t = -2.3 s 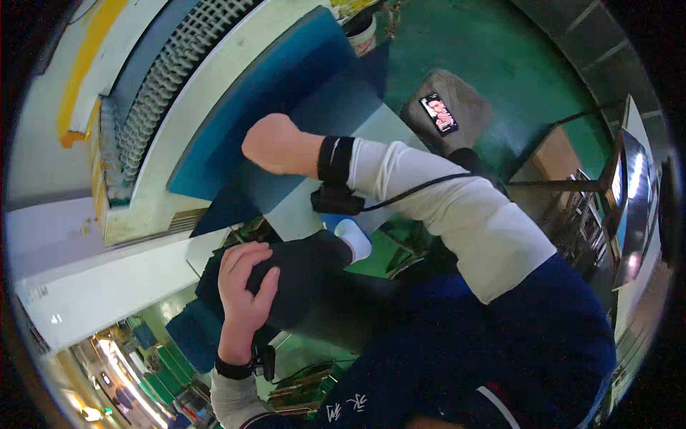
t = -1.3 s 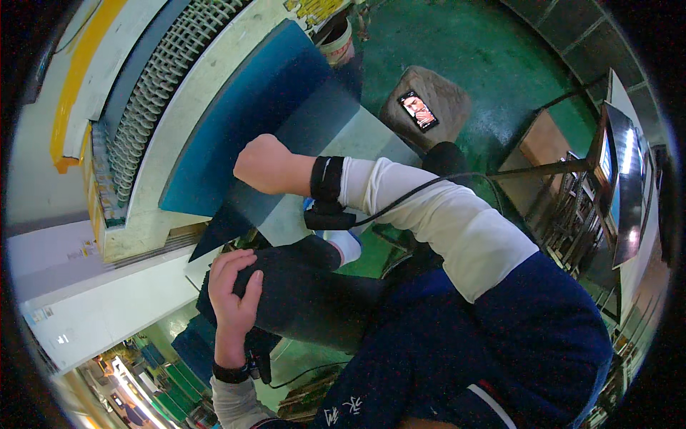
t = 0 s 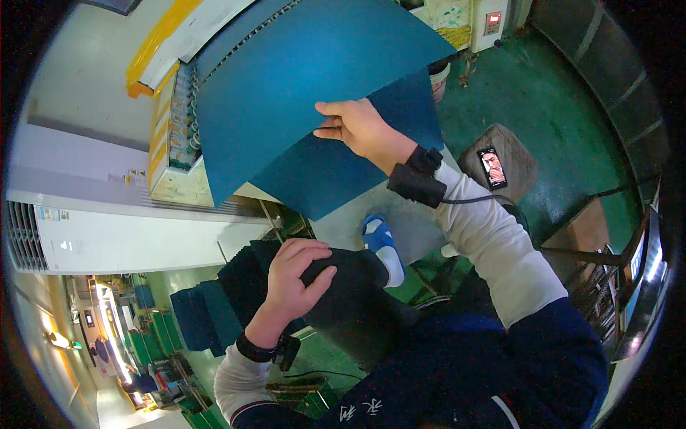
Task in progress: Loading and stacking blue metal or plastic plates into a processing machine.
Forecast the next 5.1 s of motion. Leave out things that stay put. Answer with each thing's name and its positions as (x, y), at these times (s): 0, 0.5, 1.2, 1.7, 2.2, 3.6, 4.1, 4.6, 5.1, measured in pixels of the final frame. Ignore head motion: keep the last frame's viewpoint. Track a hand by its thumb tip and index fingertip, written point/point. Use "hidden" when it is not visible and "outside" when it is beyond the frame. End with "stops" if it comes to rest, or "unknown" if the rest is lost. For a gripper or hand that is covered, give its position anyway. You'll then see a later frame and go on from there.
blue plate: (300, 75) (292, 65) (279, 57) (316, 39) (314, 27) stops
blue plate: (343, 161) (343, 161) (343, 161) (343, 161) (343, 161) (354, 136) (367, 147) (376, 143) (378, 142)
right hand: (317, 104)/(318, 107) (308, 89)/(307, 96) (305, 82)/(303, 86) (293, 96)/(299, 90) (334, 137)/(327, 127) (313, 116)/(310, 111) (328, 149)/(327, 147) stops

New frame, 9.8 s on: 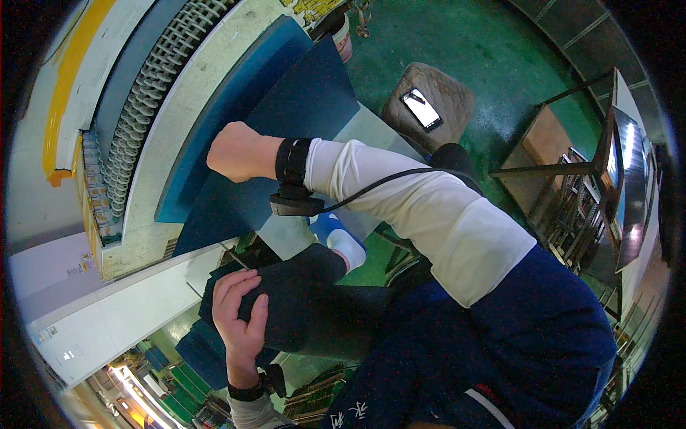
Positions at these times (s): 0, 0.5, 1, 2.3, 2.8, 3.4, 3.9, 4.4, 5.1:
blue plate: (267, 142) (267, 142) (266, 142) (68, 200) (127, 132) (117, 129) (150, 90) (141, 81) (126, 84)
right hand: (236, 165)/(234, 162) (235, 164)/(234, 162) (234, 164)/(233, 162) (173, 95)/(165, 90) (190, 117)/(194, 120) (182, 113)/(186, 120) (179, 114)/(189, 117) (171, 111)/(182, 113) (168, 122)/(177, 122)

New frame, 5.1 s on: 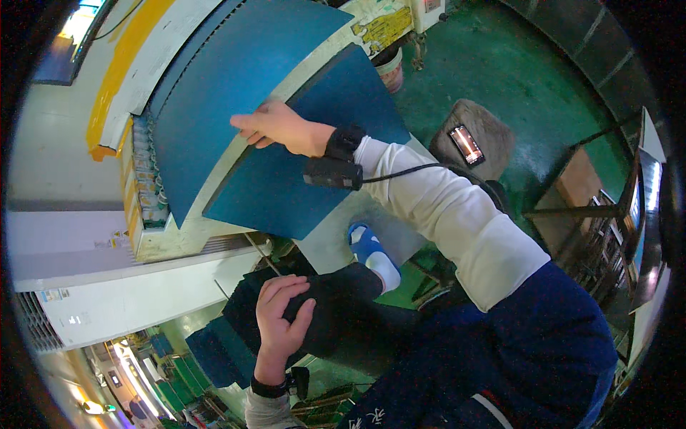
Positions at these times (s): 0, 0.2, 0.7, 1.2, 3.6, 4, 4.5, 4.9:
blue plate: (220, 80) (219, 52) stops
blue plate: (302, 156) (302, 156) (302, 156) (302, 156) (326, 148) stops
right hand: (237, 125)/(244, 126) (269, 152)/(263, 129) (280, 148)/(270, 138) (272, 144)/(269, 138) (267, 148)/(267, 144) (270, 150)/(266, 144) (273, 156)/(272, 151) (274, 154)/(274, 150)

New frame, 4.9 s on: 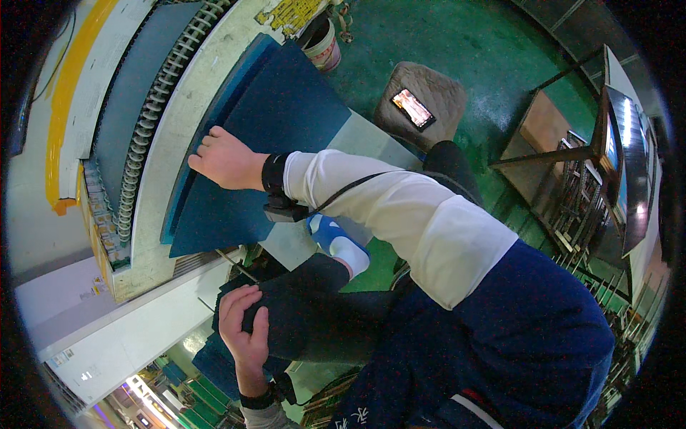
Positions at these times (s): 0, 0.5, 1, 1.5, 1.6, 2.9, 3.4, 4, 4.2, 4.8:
blue plate: (255, 148) (257, 150) (261, 150) (263, 149) (263, 149) (270, 152) (268, 159) (266, 161) (265, 159) (266, 155)
left hand: (265, 311)/(258, 297) (260, 310)/(256, 296) (199, 257)/(173, 246) (215, 241)/(185, 226) (215, 241)/(185, 226) (203, 234)/(179, 218) (242, 305)/(230, 281) (281, 308)/(271, 292) (279, 307)/(270, 291) (276, 306)/(268, 289)
right hand: (205, 168)/(205, 164) (210, 171)/(213, 169) (217, 178)/(216, 176) (219, 177)/(216, 175) (219, 177)/(216, 175) (235, 186)/(214, 182) (227, 183)/(216, 182) (233, 194)/(233, 195) (227, 192)/(228, 193) (219, 190)/(222, 190)

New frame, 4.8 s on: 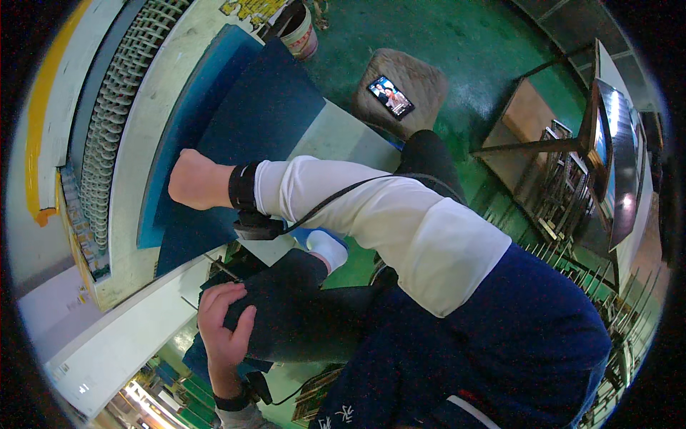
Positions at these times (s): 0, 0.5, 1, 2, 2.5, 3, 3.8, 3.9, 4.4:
blue plate: (236, 152) (236, 153) (236, 154) (235, 153) (235, 153) (235, 153) (236, 153) (235, 155) (183, 212)
right hand: (189, 191)/(192, 191) (191, 193)/(194, 192) (187, 192)/(190, 191) (189, 194)/(193, 192) (191, 195)/(194, 193) (192, 195)/(194, 193) (194, 195)/(196, 193) (197, 197)/(199, 195) (176, 191)/(179, 171)

